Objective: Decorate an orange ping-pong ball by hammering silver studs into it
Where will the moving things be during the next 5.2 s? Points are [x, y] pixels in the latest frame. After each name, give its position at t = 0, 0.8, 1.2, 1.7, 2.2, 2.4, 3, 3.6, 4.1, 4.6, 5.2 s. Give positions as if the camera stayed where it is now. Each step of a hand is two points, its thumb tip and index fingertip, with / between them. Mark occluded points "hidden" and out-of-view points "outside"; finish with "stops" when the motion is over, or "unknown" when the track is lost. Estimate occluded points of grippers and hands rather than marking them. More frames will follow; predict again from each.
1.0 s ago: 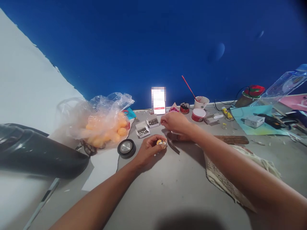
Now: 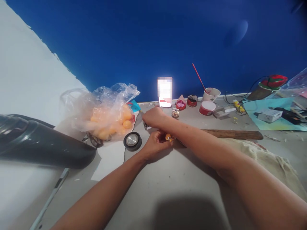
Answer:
orange ping-pong ball with silver studs: [169, 137] [169, 133] [169, 133] [171, 134] [171, 135] [171, 136] [172, 137] [172, 139] [172, 136] [172, 136] [164, 130]
small silver stud: hidden [180, 126] [181, 131] [177, 136] [175, 135] [176, 136] [176, 137] [176, 137] [177, 136] hidden hidden
left hand: [177, 143]/[176, 134] [176, 140]/[173, 129] [175, 140]/[172, 129] [176, 140]/[174, 130] [177, 141]/[173, 131] [177, 141]/[173, 131] [178, 143]/[176, 133] [179, 143]/[174, 135] [179, 142]/[172, 132] [174, 136]/[172, 131] [169, 136]/[164, 125]
right hand: [148, 122]/[148, 121] [178, 127]/[184, 131] [182, 130]/[182, 135] [178, 135]/[179, 136] [175, 137]/[176, 137] [175, 137]/[177, 138] [177, 140]/[177, 140] [177, 138]/[178, 139] [177, 138]/[180, 138] [184, 128]/[187, 129] [185, 134]/[186, 133]

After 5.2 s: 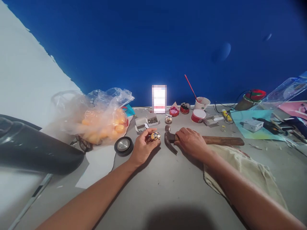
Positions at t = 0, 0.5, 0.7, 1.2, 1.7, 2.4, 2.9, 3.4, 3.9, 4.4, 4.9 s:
claw hammer with wooden handle: [205, 140] [196, 141] [198, 141] [199, 141] [199, 142] [199, 142] [199, 142] [198, 142] [202, 139] [213, 134] [211, 137]
left hand: [161, 142]/[157, 131] [163, 145]/[160, 136] stops
right hand: [177, 140]/[178, 139] [173, 140]/[178, 140] [174, 140]/[179, 140] [175, 140]/[178, 138] [175, 139]/[181, 139] [175, 140]/[181, 141] [176, 138]/[177, 135] [174, 140]/[176, 137] [177, 136]/[179, 132] [185, 136]/[183, 132] [183, 136]/[181, 130]

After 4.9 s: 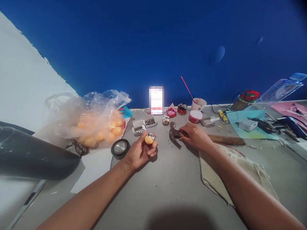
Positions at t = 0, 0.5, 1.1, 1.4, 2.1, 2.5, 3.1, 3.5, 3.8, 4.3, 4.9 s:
orange ping-pong ball with silver studs: [150, 139] [153, 142] [158, 143] [154, 140] [157, 139] [163, 149] [163, 149] [163, 150] [164, 150] [159, 142] [155, 138]
small silver stud: hidden hidden hidden hidden hidden hidden hidden hidden hidden [151, 133] [162, 139]
left hand: [149, 130]/[155, 136] [148, 134]/[160, 135] [161, 145]/[156, 131] [160, 142]/[157, 134] [160, 142]/[156, 132] [167, 151]/[168, 147] [168, 153]/[169, 148] [168, 153]/[170, 148] [168, 154]/[168, 148] [162, 143]/[161, 139] [154, 137]/[155, 133]
right hand: [181, 137]/[179, 132] [180, 130]/[179, 131] [178, 132]/[177, 134] [165, 145]/[162, 136] [162, 141]/[157, 133] [143, 128]/[143, 128] [141, 128]/[140, 129] [141, 130]/[140, 129] [142, 129]/[140, 128] [150, 135]/[152, 136] [162, 141]/[163, 143]

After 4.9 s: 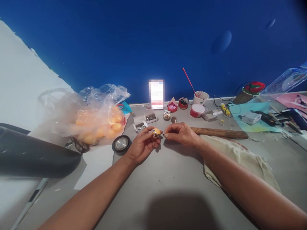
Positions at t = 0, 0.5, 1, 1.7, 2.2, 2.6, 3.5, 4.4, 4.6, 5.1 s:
orange ping-pong ball with silver studs: [156, 134] [156, 139] [157, 141] [156, 135] [156, 136] [155, 134] [158, 136] stops
left hand: [155, 132]/[156, 129] [162, 138]/[161, 137] [162, 137]/[161, 138] [154, 131]/[159, 127] [154, 130]/[160, 129] [154, 129]/[159, 128] [156, 132]/[162, 130] [158, 135]/[160, 129] [161, 138]/[160, 127] [163, 139]/[160, 128]
right hand: [164, 136]/[164, 138] [165, 138]/[164, 141] [160, 137]/[158, 137] [163, 132]/[164, 132] [164, 133]/[164, 133] [164, 134]/[163, 134] [164, 135]/[164, 135] [164, 134]/[165, 134] stops

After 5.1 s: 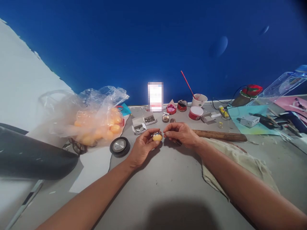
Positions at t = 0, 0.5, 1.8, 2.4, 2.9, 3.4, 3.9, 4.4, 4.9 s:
orange ping-pong ball with silver studs: [157, 137] [157, 138] [158, 136] [158, 137] [158, 138] [158, 139] [159, 142] stops
small silver stud: [164, 133] [164, 132] [163, 134] [162, 136] [162, 137] [162, 138] stops
left hand: [161, 141]/[159, 130] [163, 144]/[160, 134] [162, 140]/[159, 131] [163, 142]/[159, 133] [163, 144]/[159, 134] [163, 145]/[159, 136] [166, 149]/[163, 140] [167, 149]/[165, 139] [167, 147]/[166, 138]
right hand: [163, 134]/[164, 134] [164, 134]/[164, 134] [162, 136]/[163, 136] [161, 138]/[162, 138] [162, 140]/[162, 140] [163, 140]/[162, 141] [166, 141]/[163, 144] [167, 142]/[166, 142] [165, 142]/[166, 142]

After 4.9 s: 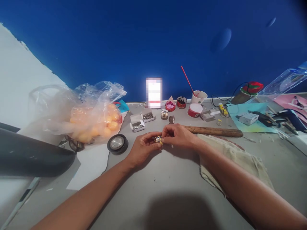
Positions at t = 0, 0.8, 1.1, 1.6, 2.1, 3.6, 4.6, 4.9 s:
orange ping-pong ball with silver studs: [158, 139] [151, 136] [150, 132] [152, 134] [154, 137] [157, 138] stops
claw hammer with wooden handle: [205, 131] [205, 132] [206, 131] [197, 127] [196, 134] [200, 136] [197, 134] [199, 133]
left hand: [165, 145]/[165, 135] [152, 130]/[156, 130] [153, 132]/[155, 125] [159, 138]/[156, 129] [161, 140]/[161, 132] [163, 142]/[162, 136] [163, 144]/[156, 138] [164, 145]/[160, 137]
right hand: [163, 140]/[164, 140] [179, 132]/[178, 128] [178, 131]/[178, 128] [169, 124]/[171, 120] [165, 130]/[164, 127] stops

